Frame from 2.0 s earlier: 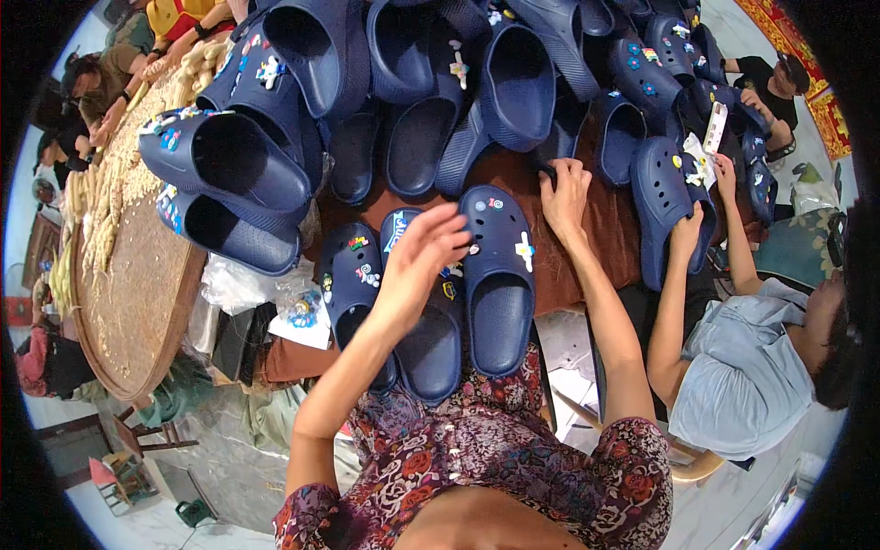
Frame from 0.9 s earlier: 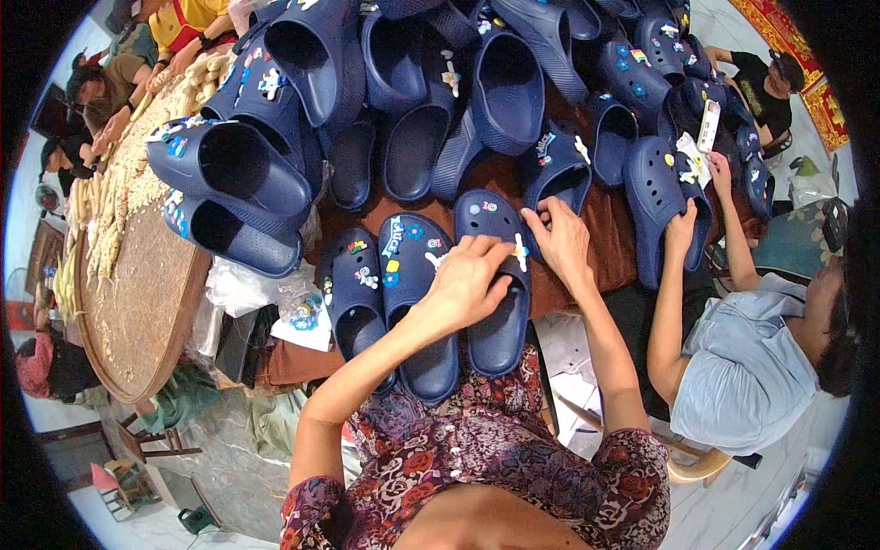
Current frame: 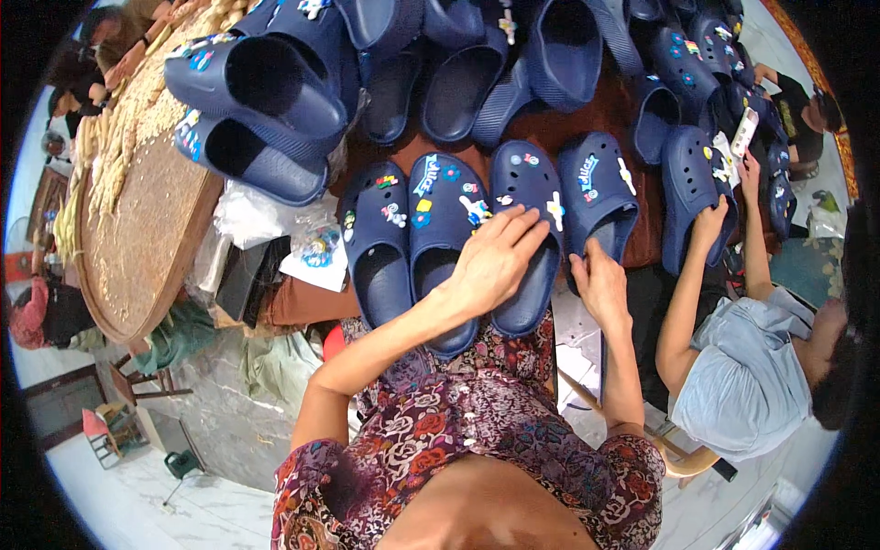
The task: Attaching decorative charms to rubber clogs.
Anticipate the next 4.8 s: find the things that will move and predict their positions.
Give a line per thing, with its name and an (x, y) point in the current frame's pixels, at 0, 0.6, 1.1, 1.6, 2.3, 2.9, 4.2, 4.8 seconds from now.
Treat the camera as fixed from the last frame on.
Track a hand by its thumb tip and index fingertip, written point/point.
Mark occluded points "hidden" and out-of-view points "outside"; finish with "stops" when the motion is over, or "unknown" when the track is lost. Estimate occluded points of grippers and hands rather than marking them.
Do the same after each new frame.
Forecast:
white bunny charm: (626, 175) (620, 165) (623, 164) (628, 162) (551, 169) (548, 174) (546, 176) (540, 176)
left hand: (521, 255)/(543, 223) (478, 303)/(500, 279) (460, 298)/(473, 279) (459, 299)/(474, 279) (537, 288)/(539, 247) (557, 221)/(566, 216) (557, 233)/(557, 233) (552, 222)/(560, 220)
right hand: (575, 257)/(588, 258) (617, 170)/(636, 156) (615, 162)/(628, 159) (633, 166)/(634, 167) (548, 179)/(555, 158) (554, 175)/(551, 163) (552, 181)/(553, 168) (548, 182)/(548, 172)

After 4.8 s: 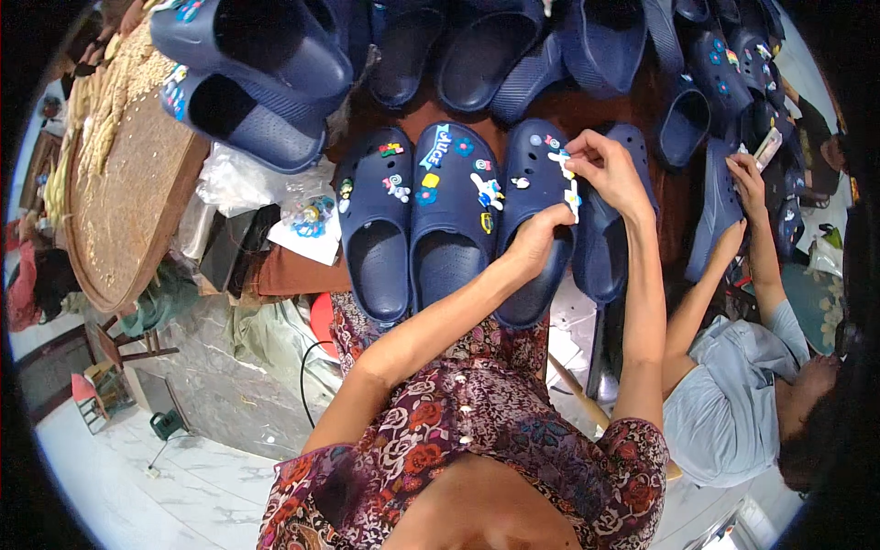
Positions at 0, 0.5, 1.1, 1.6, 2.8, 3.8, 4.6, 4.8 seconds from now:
navy clog with white charms: (536, 213) (515, 235) stops
left hand: (567, 212)/(575, 211) (417, 284)/(429, 259) (246, 238)/(212, 210) (249, 245)/(216, 213) (261, 246)/(216, 225) (372, 251)/(366, 223) (417, 235)/(424, 212) (416, 237)/(425, 214)
right hand: (567, 169)/(568, 158) (576, 163)/(575, 146) (531, 173)/(530, 159) (463, 179)/(460, 163) (360, 238)/(356, 219) (404, 152)/(414, 125) (372, 186)/(355, 173) (370, 191)/(361, 182)

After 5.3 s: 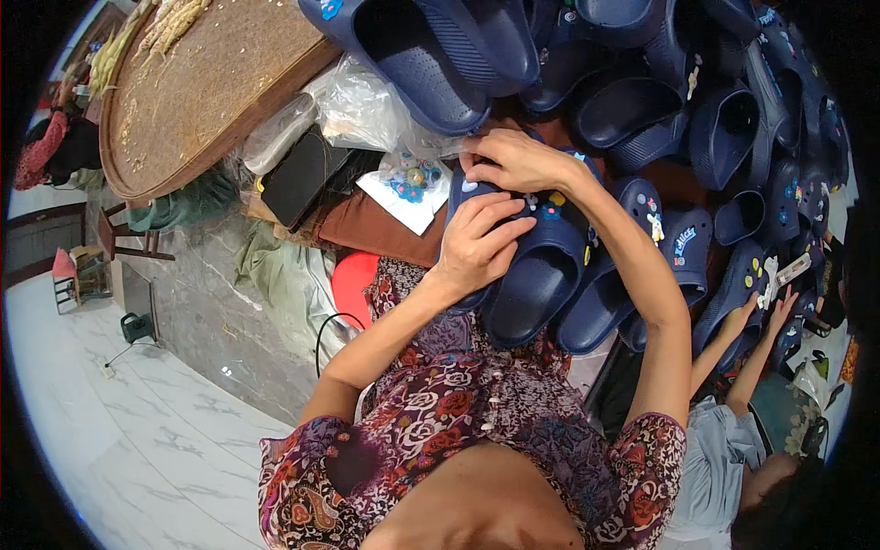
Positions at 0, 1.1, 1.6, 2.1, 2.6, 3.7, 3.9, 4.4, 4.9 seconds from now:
left hand: (507, 237)/(530, 221) (494, 219)/(505, 212) (493, 218)/(504, 212) (494, 219)/(505, 212) (493, 218)/(502, 210) (523, 230)/(537, 206) (534, 254)/(558, 230) (521, 239)/(557, 222) (522, 239)/(556, 226)
right hand: (472, 176)/(473, 167) (527, 196)/(545, 195) (514, 181)/(545, 189) (527, 182)/(547, 188) (554, 177)/(553, 175) (561, 189)/(550, 154) (558, 185)/(550, 154) (554, 167)/(553, 155) (581, 161)/(577, 151)

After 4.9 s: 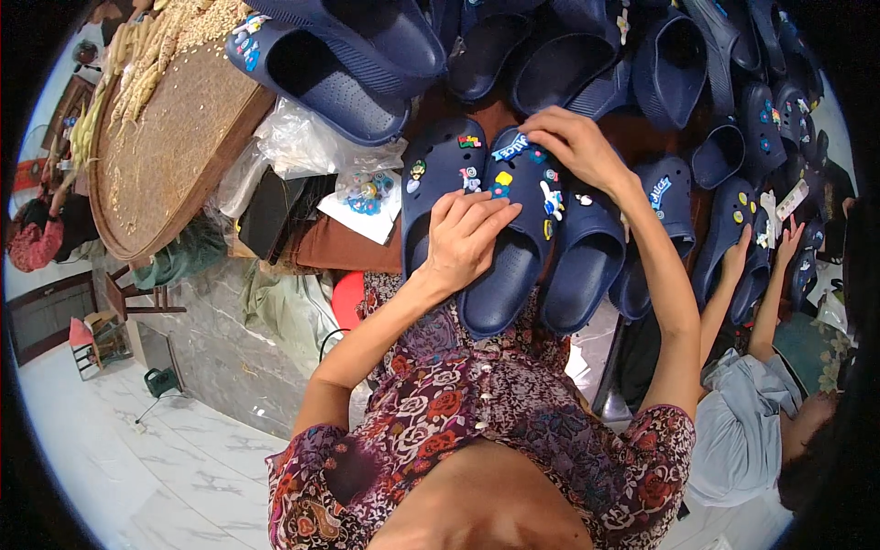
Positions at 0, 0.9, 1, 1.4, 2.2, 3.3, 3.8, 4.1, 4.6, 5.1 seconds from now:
navy clog with Alice banner and yellow charms: (513, 231) (513, 231) (513, 231) (513, 228) (442, 225) (444, 202) (442, 211) (447, 211) (452, 212) (454, 214)
white and blue rabbit charm: (551, 201) (551, 201) (551, 201) (551, 201) (551, 201) (551, 201) (494, 217) (506, 213) (526, 211) (524, 211)
blue flower charm: (536, 153) (551, 138) (568, 142) hidden hidden hidden hidden hidden hidden hidden
left hand: (487, 228)/(516, 207) (486, 229)/(516, 208) (487, 228)/(516, 207) (484, 229)/(509, 211) (397, 245)/(410, 231) (422, 285)/(413, 269) (475, 241)/(467, 206) (486, 241)/(475, 210) (491, 238)/(475, 212) (502, 246)/(493, 217)
right hand: (531, 137)/(526, 127) (561, 139)/(552, 129) (573, 142)/(563, 135) (595, 151)/(586, 142) (528, 189)/(528, 178) (498, 160)/(497, 143) (496, 212)/(516, 163) (501, 214)/(509, 172) (532, 204)/(518, 185) (543, 187)/(542, 164)

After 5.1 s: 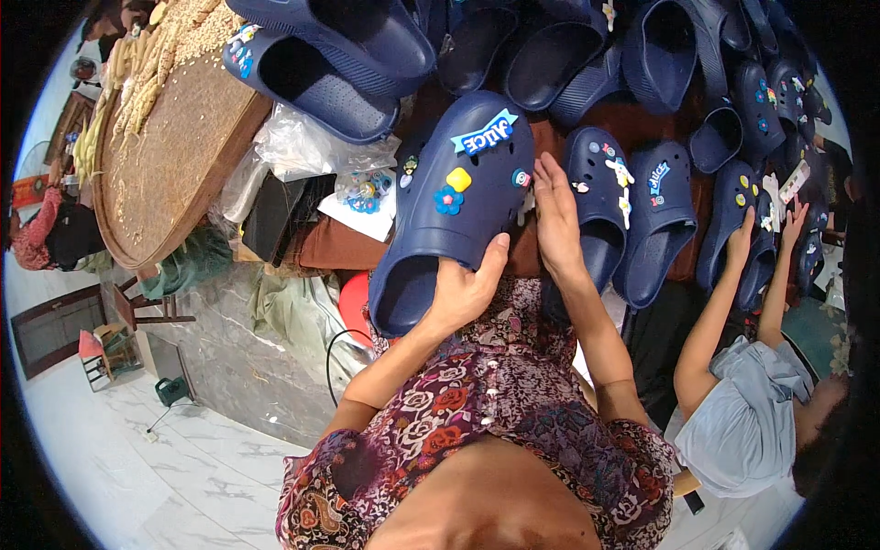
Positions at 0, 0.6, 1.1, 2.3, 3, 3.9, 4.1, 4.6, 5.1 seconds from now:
navy clog with Alice banner and yellow charms: (454, 209) (455, 209) (451, 202) (453, 193) (446, 197) (447, 198) (460, 202) (454, 175) outside
blue flower charm: (448, 199) (448, 199) (448, 199) (538, 192) hidden hidden hidden hidden (493, 188)
left hand: (504, 239)/(494, 211) (504, 243)/(497, 214) (463, 235)/(445, 192) (502, 248)/(487, 205) (467, 233)/(445, 190) (494, 241)/(469, 197) (518, 251)/(505, 217) (506, 254)/(472, 171) outside
right hand: (542, 179)/(540, 157) (533, 169)/(536, 150) (539, 175)/(531, 156) (548, 186)/(526, 193) (486, 231)/(501, 240) (509, 223)/(507, 232) (520, 226)/(519, 238) (536, 220)/(523, 227) (514, 239)/(512, 232)

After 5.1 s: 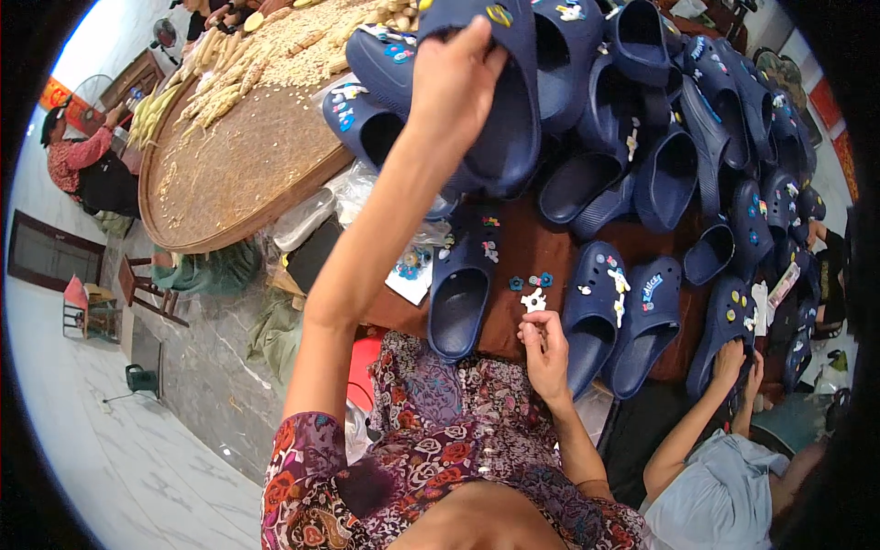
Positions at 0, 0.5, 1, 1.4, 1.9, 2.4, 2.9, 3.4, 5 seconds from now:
navy clog with white charms: (593, 316) (593, 316) (593, 316) (593, 316) (593, 316) (586, 319) (557, 315) (572, 331) (550, 308)
white and blue rabbit charm: (533, 300) (533, 300) (533, 300) (533, 300) (533, 300) (533, 300) (533, 300) (529, 295) (523, 323)
left hand: (480, 20)/(488, 5) outside (527, 125)/(538, 85) (496, 327)/(518, 310) (470, 333)/(500, 317) (466, 334)/(498, 316) (516, 347)/(530, 319) (515, 331)/(525, 294) (513, 311)/(529, 306)
right hand: (526, 326)/(525, 321) (529, 335)/(529, 328) (547, 333)/(547, 320) (523, 311)/(541, 278) (537, 328)/(544, 303) (582, 329)/(621, 306) (550, 345)/(586, 309) (596, 359)/(599, 327) (612, 268)/(610, 259)

